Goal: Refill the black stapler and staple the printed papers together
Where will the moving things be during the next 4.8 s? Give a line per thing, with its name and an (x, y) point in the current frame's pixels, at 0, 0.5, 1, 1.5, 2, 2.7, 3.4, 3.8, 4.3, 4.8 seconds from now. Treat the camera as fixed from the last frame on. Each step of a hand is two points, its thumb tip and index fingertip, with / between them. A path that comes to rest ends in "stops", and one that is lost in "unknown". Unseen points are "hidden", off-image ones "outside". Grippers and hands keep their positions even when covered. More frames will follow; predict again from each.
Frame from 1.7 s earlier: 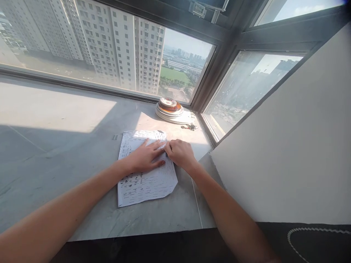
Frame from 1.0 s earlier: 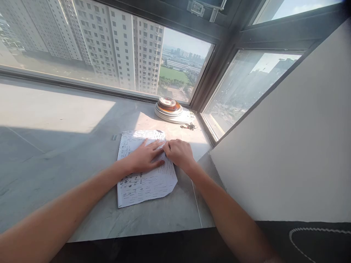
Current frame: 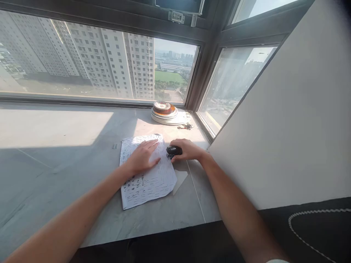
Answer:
black stapler: (175, 152) (158, 151) (158, 156) (158, 156) (157, 143) (161, 150) (159, 161) stops
short staple strip: hidden hidden hidden hidden hidden (144, 139) (164, 137) (175, 136) (182, 137) (187, 138)
pair of staple strips: (115, 147) (115, 147) (115, 147) (115, 147) (115, 147) (115, 147) (115, 147) (115, 147) (122, 140) (129, 134)
left hand: (160, 159)/(162, 145) (150, 143)/(154, 138) (138, 134)/(146, 135) (133, 134)/(142, 134) (137, 131)/(151, 133) (145, 138)/(147, 132) (159, 151)/(157, 149) (153, 142)/(154, 144) (119, 145)/(108, 146) (127, 138)/(129, 138)
right hand: (170, 157)/(174, 151) (155, 153)/(161, 151) (164, 142)/(163, 151) (163, 145)/(161, 152) (166, 145)/(156, 142) (161, 155)/(163, 150) (157, 151)/(158, 150) (175, 136)/(175, 139) (185, 138)/(184, 140) (164, 161)/(157, 148)

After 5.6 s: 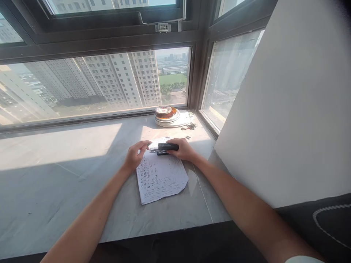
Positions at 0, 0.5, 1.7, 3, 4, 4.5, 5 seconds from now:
black stapler: (167, 148) (167, 150) (168, 151) (159, 160) (88, 208) stops
printed paper sheets: (161, 172) (161, 172) (161, 172) (161, 172) (189, 173) (135, 191) (144, 193)
pair of staple strips: (149, 143) (150, 145) hidden hidden (120, 151) stops
left hand: (148, 145)/(152, 142) (151, 148)/(151, 145) (155, 154)/(156, 153) (153, 158)/(151, 151) (132, 139)/(137, 141) (45, 152)/(63, 159) (92, 142)/(94, 154)
right hand: (168, 152)/(165, 146) (168, 152)/(165, 146) (168, 153)/(164, 145) (159, 162)/(157, 153) (180, 146)/(179, 141) (130, 157)/(129, 149) (144, 156)/(140, 145)

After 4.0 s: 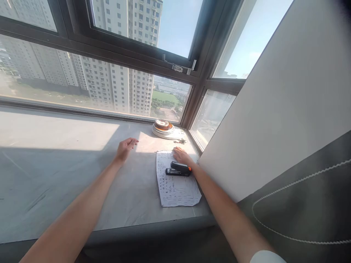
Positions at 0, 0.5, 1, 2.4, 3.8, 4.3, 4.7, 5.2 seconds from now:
black stapler: (179, 169) (179, 169) (179, 169) (155, 170) (169, 153) stops
printed paper sheets: (177, 179) (126, 189) (137, 190) (156, 178) stops
left hand: (137, 139)/(138, 142) (48, 133)/(62, 145) (102, 134)/(97, 146) (146, 154)/(146, 156) (149, 160)/(160, 158) (150, 162)/(165, 161) stops
right hand: (173, 154)/(172, 150) (127, 156)/(126, 149) (140, 157)/(138, 147) (155, 170)/(155, 166) (163, 151)/(168, 154) (167, 146)/(169, 155) stops

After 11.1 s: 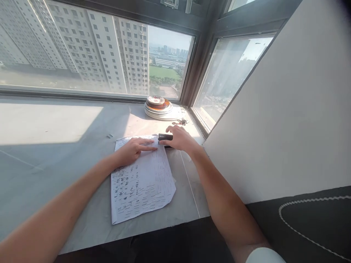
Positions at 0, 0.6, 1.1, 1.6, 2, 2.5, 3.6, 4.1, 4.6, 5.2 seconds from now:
black stapler: (166, 139) (169, 126) (150, 137) (152, 141) (151, 141) (148, 131) (152, 140) stops
left hand: (139, 149)/(157, 150) (140, 150)/(154, 150) (131, 131)/(136, 132) (131, 130)/(137, 133) (131, 131)/(136, 132) (127, 125)/(136, 129) (142, 140)/(141, 139) (115, 128)/(113, 125) (115, 136)/(118, 134) (114, 127)/(120, 124)
right hand: (162, 140)/(166, 133) (167, 129)/(170, 130) (149, 141)/(153, 140) (164, 132)/(161, 137) (161, 130)/(158, 137) (156, 136)/(145, 131) (147, 140)/(143, 133) (175, 127)/(173, 128) (176, 131)/(175, 135) (171, 128)/(171, 125)

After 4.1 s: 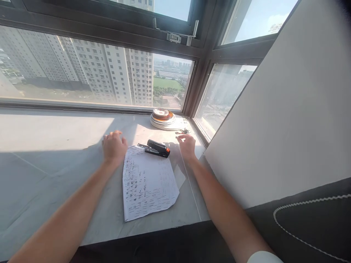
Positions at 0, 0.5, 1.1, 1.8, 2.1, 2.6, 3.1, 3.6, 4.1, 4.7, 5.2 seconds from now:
left hand: (126, 138)/(124, 135) (125, 144)/(127, 143) (126, 137)/(130, 134) (143, 141)/(146, 137) (145, 143)/(150, 136) (145, 144)/(151, 136) (146, 146)/(149, 141) (145, 148)/(146, 148) (145, 143)/(148, 143) (148, 146)/(148, 145) (149, 149)/(148, 147)
right hand: (178, 137)/(177, 138) (179, 140)/(178, 144) (175, 137)/(175, 135) (156, 152)/(153, 143) (159, 149)/(158, 141) stops

